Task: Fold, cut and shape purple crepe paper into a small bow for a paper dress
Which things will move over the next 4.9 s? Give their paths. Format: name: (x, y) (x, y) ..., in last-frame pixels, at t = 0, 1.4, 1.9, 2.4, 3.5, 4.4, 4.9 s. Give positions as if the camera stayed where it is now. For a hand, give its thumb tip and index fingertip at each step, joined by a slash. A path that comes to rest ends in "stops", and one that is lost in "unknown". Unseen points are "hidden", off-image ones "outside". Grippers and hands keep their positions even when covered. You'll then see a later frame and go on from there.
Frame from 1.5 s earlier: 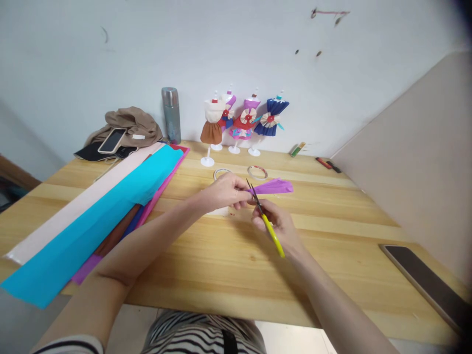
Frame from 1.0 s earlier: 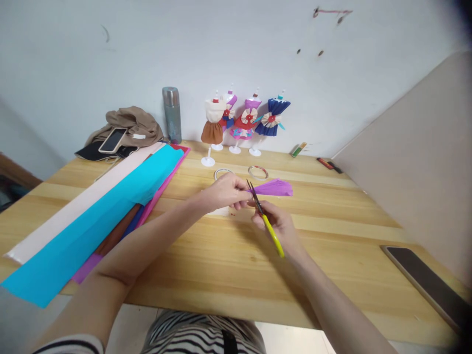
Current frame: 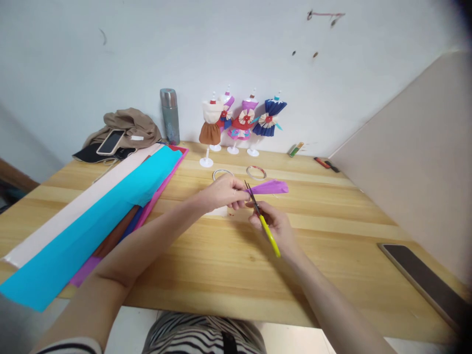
scissors with yellow and red handles: (262, 217) (265, 216) (265, 216) (264, 217) (260, 220) (260, 244) (261, 238)
pleated purple crepe paper strip: (264, 188) (265, 188) (259, 190) (259, 191) (262, 192) (234, 191) (255, 196)
left hand: (247, 199)/(249, 205) (245, 200)/(244, 201) (246, 167)/(244, 188) (254, 186)/(243, 199) (247, 199)/(247, 204) (252, 186)/(248, 193) (256, 201)/(254, 208)

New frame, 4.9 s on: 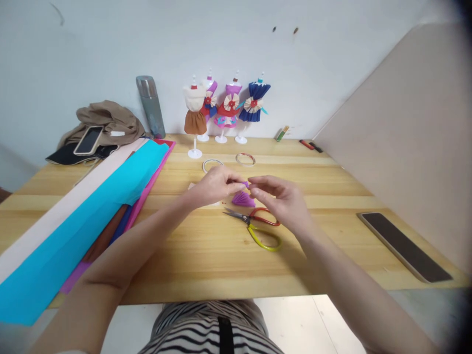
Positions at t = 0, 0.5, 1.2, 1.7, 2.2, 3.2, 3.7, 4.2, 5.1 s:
pleated purple crepe paper strip: (244, 183) (243, 183) (235, 179) (233, 180) (223, 163) (226, 158) (223, 157) (224, 165) (239, 178)
short pleated purple crepe paper piece: (243, 200) (243, 200) (241, 201) (241, 202) (237, 194) (229, 171) (228, 171) (230, 171) (238, 153)
left hand: (246, 188)/(244, 195) (242, 186)/(236, 195) (233, 182)/(228, 192) (230, 184)/(226, 193) (226, 166)/(219, 176) (230, 160)/(229, 169) (228, 158)/(226, 169) (227, 171)/(226, 176) (232, 172)/(238, 178)
right hand: (250, 191)/(248, 186) (248, 184)/(249, 185) (247, 204)/(234, 198) (244, 202)/(241, 204) unknown

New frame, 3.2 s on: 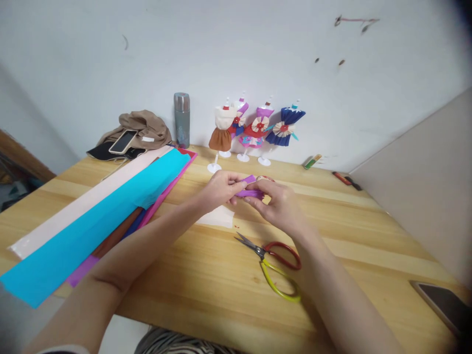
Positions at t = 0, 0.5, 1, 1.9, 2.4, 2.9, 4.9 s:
pleated purple crepe paper strip: (249, 180) (246, 178) (245, 187) (260, 204) (258, 201) (256, 188) (265, 192)
short pleated purple crepe paper piece: (249, 194) (248, 194) (251, 195) (263, 177) (261, 190) hidden hidden
left hand: (253, 183)/(250, 192) (251, 180)/(247, 191) (248, 194)/(246, 199) (253, 196)/(259, 203) (252, 193)/(254, 199) (246, 185)/(245, 192) (255, 194)/(259, 196)
right hand: (246, 195)/(246, 195) (250, 195)/(250, 196) (253, 194)/(253, 196) (266, 179)/(267, 182) (256, 189)/(256, 193) (273, 187)/(274, 188) (258, 195)/(256, 179)

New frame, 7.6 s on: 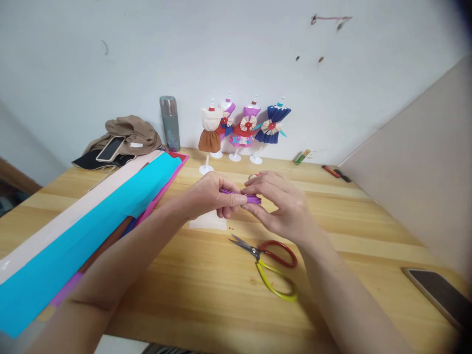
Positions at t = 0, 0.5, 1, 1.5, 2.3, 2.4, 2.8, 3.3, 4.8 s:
pleated purple crepe paper strip: (244, 198) (247, 194) (244, 180) (234, 179) (250, 186) (252, 188) (255, 191) (258, 193) (251, 180)
left hand: (249, 202)/(242, 211) (250, 193)/(244, 201) (250, 185)/(256, 198) (252, 184)/(251, 197) (243, 193)/(247, 205) (241, 195)/(246, 207) (238, 199)/(247, 205) unknown
right hand: (244, 201)/(244, 199) (250, 194)/(251, 199) (249, 187)/(249, 194) (243, 192)/(240, 197) (241, 196)/(246, 188) (241, 199)/(246, 194) (244, 198)/(250, 193) (244, 201)/(253, 197) (252, 185)/(255, 185)

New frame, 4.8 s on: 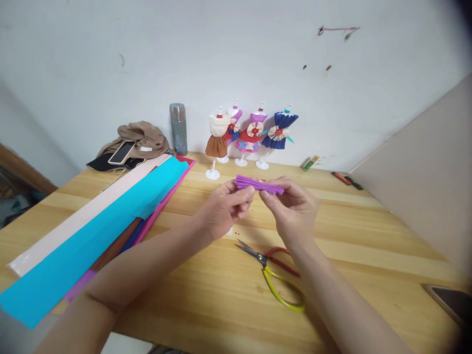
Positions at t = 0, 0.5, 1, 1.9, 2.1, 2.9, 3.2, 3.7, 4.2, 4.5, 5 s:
pleated purple crepe paper strip: (258, 185) (252, 187) (250, 187) (241, 190) (251, 200) (241, 201) (242, 201) (242, 201) (245, 199) stops
left hand: (261, 189)/(255, 188) (254, 182)/(248, 189) (260, 196)/(259, 190) (257, 195)/(250, 196) (257, 196)/(249, 201) (250, 194)/(249, 201) (250, 195)/(247, 200) stops
right hand: (259, 190)/(263, 190) (257, 191)/(257, 194) (262, 188)/(265, 197) (255, 193)/(258, 202) (253, 194)/(255, 203) (255, 201)/(250, 203) (257, 202)/(250, 202) (256, 198)/(250, 200) (255, 203)/(249, 199) (255, 200)/(250, 200) (254, 197)/(250, 195)

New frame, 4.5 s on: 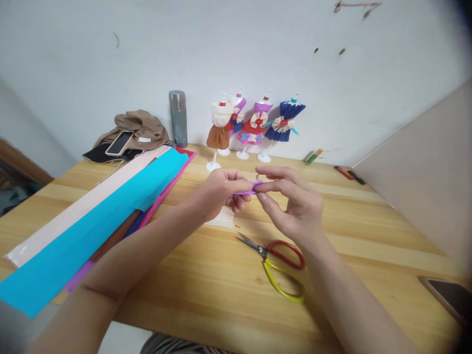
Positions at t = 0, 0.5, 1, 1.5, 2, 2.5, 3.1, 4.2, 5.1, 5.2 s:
pleated purple crepe paper strip: (250, 191) (251, 191) (256, 186) (253, 188) (253, 188) (257, 189) (260, 187) (261, 186) (259, 178) (259, 179)
left hand: (255, 186)/(250, 191) (254, 187)/(250, 191) (262, 192)/(254, 193) (255, 190)/(255, 190) (252, 192)/(254, 192) (260, 197)/(258, 193) (259, 194)/(253, 191) (256, 194)/(257, 190) (260, 187)/(256, 185) (263, 186)/(257, 187)
right hand: (259, 193)/(254, 193) (259, 189)/(255, 188) (256, 189)/(256, 183) (259, 189)/(259, 186) (255, 194)/(256, 186) (256, 191)/(259, 175) (263, 188)/(262, 176) (264, 196)/(269, 192) (267, 185)/(273, 190) (268, 184)/(275, 192)

